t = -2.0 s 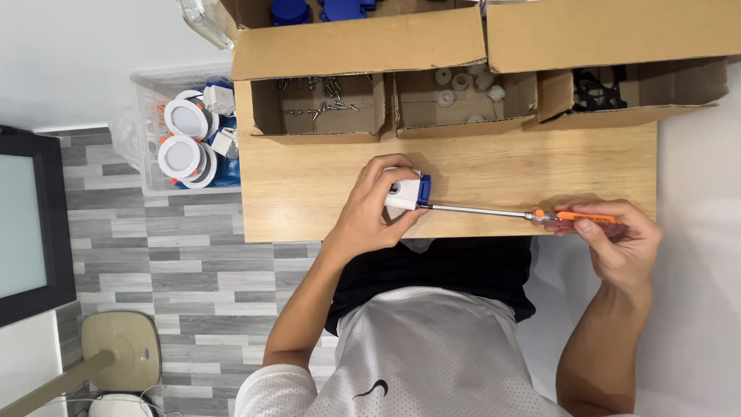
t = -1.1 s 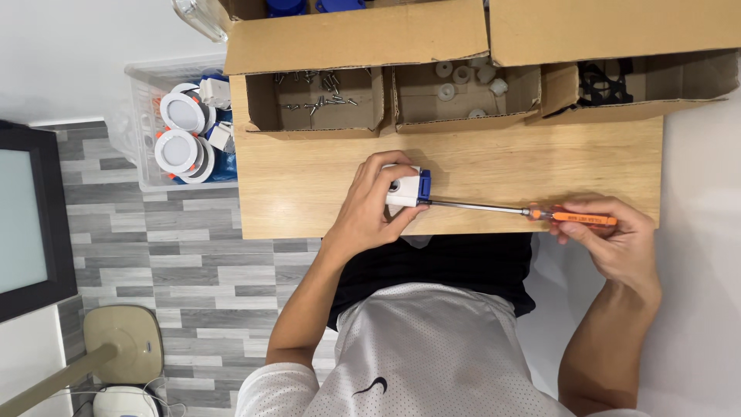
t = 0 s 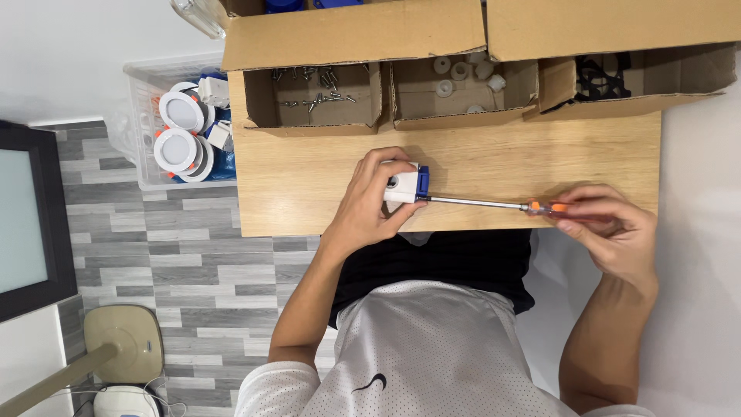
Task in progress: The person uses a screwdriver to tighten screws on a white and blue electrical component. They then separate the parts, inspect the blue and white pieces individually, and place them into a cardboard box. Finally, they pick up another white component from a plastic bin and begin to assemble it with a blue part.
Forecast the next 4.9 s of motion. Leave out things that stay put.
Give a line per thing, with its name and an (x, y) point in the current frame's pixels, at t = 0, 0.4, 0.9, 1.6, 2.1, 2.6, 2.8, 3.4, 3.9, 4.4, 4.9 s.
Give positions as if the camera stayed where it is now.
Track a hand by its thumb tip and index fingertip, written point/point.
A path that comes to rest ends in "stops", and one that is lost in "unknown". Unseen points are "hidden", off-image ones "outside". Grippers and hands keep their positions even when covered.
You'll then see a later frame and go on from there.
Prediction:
right hand: (559, 223)/(569, 210) (566, 212)/(562, 206) (573, 211)/(562, 198) (568, 221)/(566, 197) (566, 225)/(576, 214) (570, 215)/(570, 207) (565, 227)/(578, 213) (565, 221)/(573, 209) (576, 204)/(565, 207) (556, 229)/(575, 207) (564, 224)/(570, 209)

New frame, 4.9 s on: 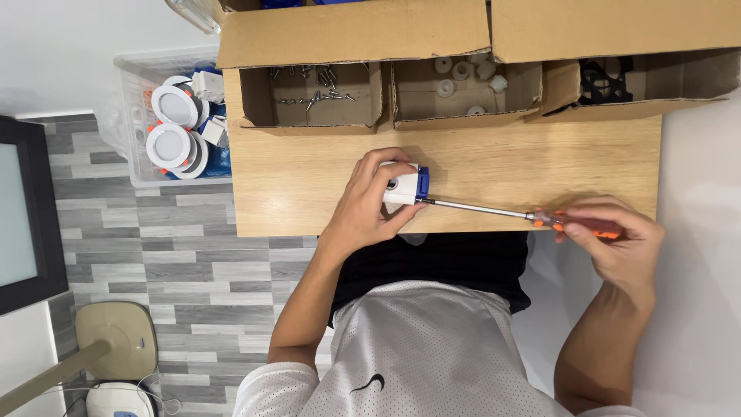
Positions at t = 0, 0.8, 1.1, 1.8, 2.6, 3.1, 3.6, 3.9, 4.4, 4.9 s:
orange-handled screwdriver: (531, 215) (531, 216) (532, 214) (543, 218) (551, 216) (565, 204) (555, 212) (548, 211) (545, 212) (538, 214)
white and blue electrical socket: (405, 184) (405, 183) (406, 184) (404, 184) (404, 184) (410, 189) (416, 194) stops
left hand: (424, 203)/(414, 169) (425, 203)/(413, 169) (425, 203)/(413, 169) (428, 207)/(429, 208) (411, 190)/(392, 166) (436, 215)/(423, 172) (441, 212)/(430, 193) stops
right hand: (564, 227)/(571, 212) (560, 227)/(573, 215) (559, 234)/(575, 231) (574, 241)/(591, 236) (598, 238)/(611, 225) (615, 231)/(628, 208) (623, 217)/(617, 210) (612, 215)/(607, 207) (609, 214)/(603, 207) (586, 220)/(579, 212)

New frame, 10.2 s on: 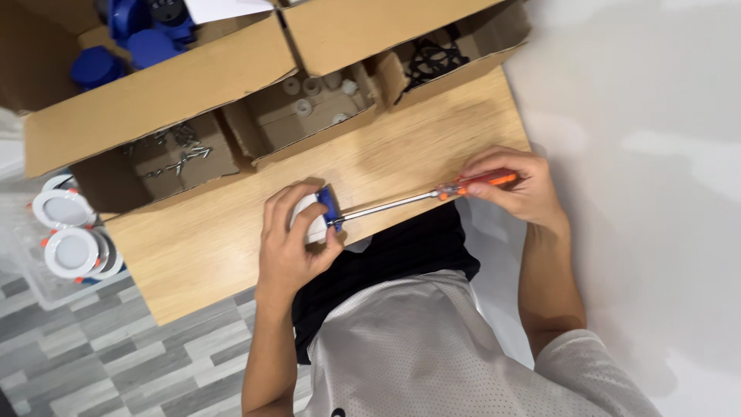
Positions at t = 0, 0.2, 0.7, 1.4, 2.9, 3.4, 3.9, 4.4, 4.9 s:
orange-handled screwdriver: (432, 193) (432, 190) (432, 197) (429, 197) (454, 181) (461, 179) (460, 172) (455, 174) (449, 186)
white and blue electrical socket: (315, 214) (316, 214) (317, 213) (318, 212) (290, 232) (290, 232) (302, 220) stops
left hand: (334, 223)/(328, 208) (334, 222)/(328, 207) (333, 222)/(327, 207) (332, 221)/(326, 206) (202, 182)/(176, 188) (219, 195)/(201, 204) (334, 230)/(297, 200) (335, 233)/(302, 214) (326, 227)/(320, 215)
right hand: (464, 188)/(465, 173) (462, 195)/(466, 176) (466, 186)/(463, 171) (467, 182)/(461, 175) (495, 189)/(507, 174) (501, 189)/(511, 171) (509, 167)/(516, 150) (504, 165)/(509, 153) (497, 175)/(501, 161)

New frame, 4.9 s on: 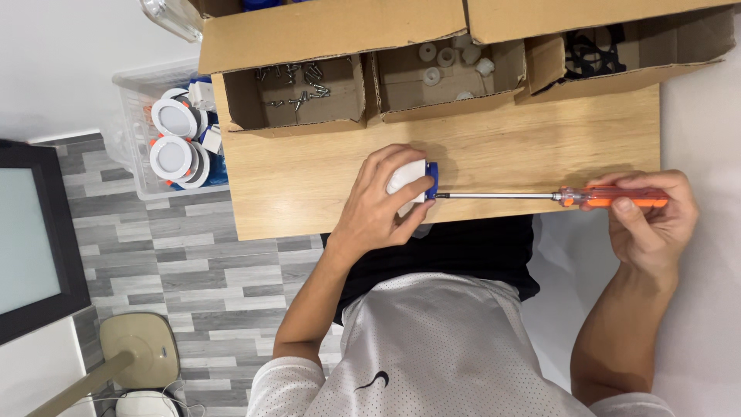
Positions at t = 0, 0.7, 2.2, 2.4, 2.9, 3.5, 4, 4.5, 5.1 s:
orange-handled screwdriver: (557, 197) (547, 200) (541, 202) stops
right hand: (620, 200)/(628, 186) (610, 200)/(602, 190) (581, 217)/(588, 205) (579, 228)/(585, 192) (577, 219)/(596, 193) (586, 208)/(591, 187) (606, 191)/(580, 191) (581, 213)/(592, 203) (580, 207)/(586, 193)

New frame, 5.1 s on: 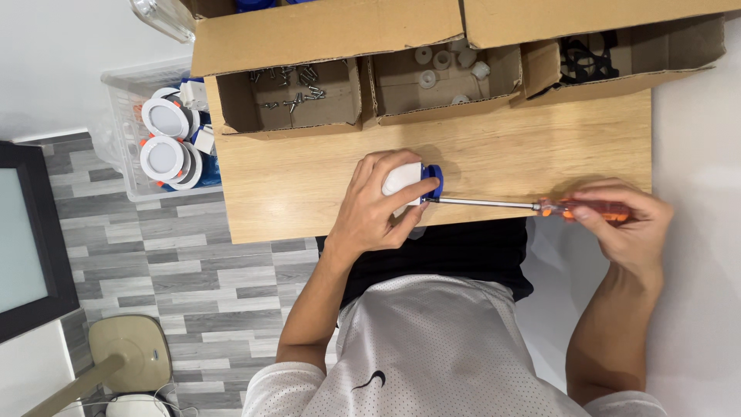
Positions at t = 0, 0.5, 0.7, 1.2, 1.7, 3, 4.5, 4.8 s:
right hand: (573, 209)/(579, 195) (583, 199)/(569, 197) (574, 214)/(577, 200) (586, 193)/(567, 199) (571, 222)/(588, 207) (579, 215)/(585, 201) (580, 225)/(597, 221) (584, 228)/(600, 225)

